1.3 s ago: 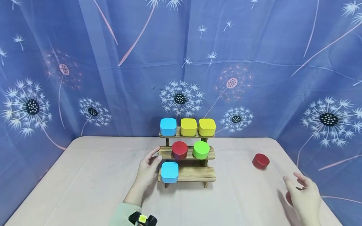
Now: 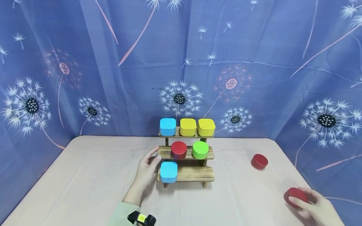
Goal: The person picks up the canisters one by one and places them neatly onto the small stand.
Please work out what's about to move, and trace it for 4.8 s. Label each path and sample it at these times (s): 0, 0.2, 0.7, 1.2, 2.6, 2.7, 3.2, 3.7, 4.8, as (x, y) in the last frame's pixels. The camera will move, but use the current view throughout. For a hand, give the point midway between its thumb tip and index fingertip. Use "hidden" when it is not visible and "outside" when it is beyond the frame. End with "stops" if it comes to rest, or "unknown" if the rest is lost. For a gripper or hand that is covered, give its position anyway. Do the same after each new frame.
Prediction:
red round canister: (296, 197) (296, 197) (296, 195) (289, 188) (275, 178) (274, 178) (263, 177) (258, 177) (243, 173)
right hand: (298, 192) (297, 197) (297, 194) (291, 187) (277, 177) (275, 177) (264, 176) (260, 175) (245, 173)

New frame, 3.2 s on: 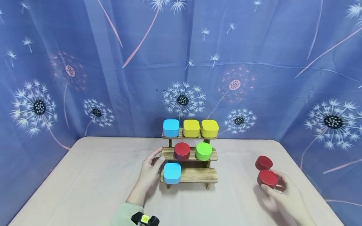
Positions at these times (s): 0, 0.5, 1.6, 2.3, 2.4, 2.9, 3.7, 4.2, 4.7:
red round canister: (268, 179) (263, 179) (248, 174) (235, 175) (233, 175) (228, 177) (217, 175) (209, 176) (202, 176)
right hand: (269, 178) (265, 177) (249, 174) (236, 175) (235, 175) (228, 177) (217, 174) (209, 176) (203, 177)

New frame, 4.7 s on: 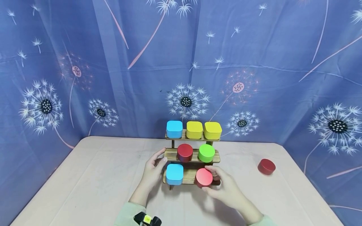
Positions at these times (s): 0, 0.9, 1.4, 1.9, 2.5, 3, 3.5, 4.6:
red round canister: (204, 178) (197, 177) (197, 177) (196, 176) stops
right hand: (206, 178) (200, 177) (203, 179) (202, 178) (202, 177) (206, 177) (213, 177) (232, 176)

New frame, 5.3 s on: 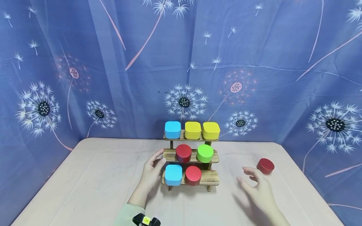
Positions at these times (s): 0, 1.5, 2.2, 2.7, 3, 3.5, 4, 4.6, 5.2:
right hand: (243, 173) (273, 164) (273, 163) (272, 164) (272, 165) (271, 165) (268, 164) (265, 164) (262, 163)

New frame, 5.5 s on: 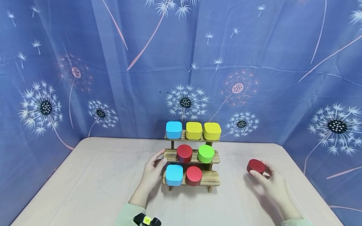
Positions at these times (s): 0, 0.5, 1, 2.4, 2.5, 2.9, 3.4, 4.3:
red round canister: (256, 168) (248, 170) (242, 172) (224, 176) (223, 176) (220, 175) (217, 176) (214, 176)
right hand: (258, 166) (249, 170) (244, 174) (225, 178) (225, 177) (222, 175) (219, 175) (218, 175)

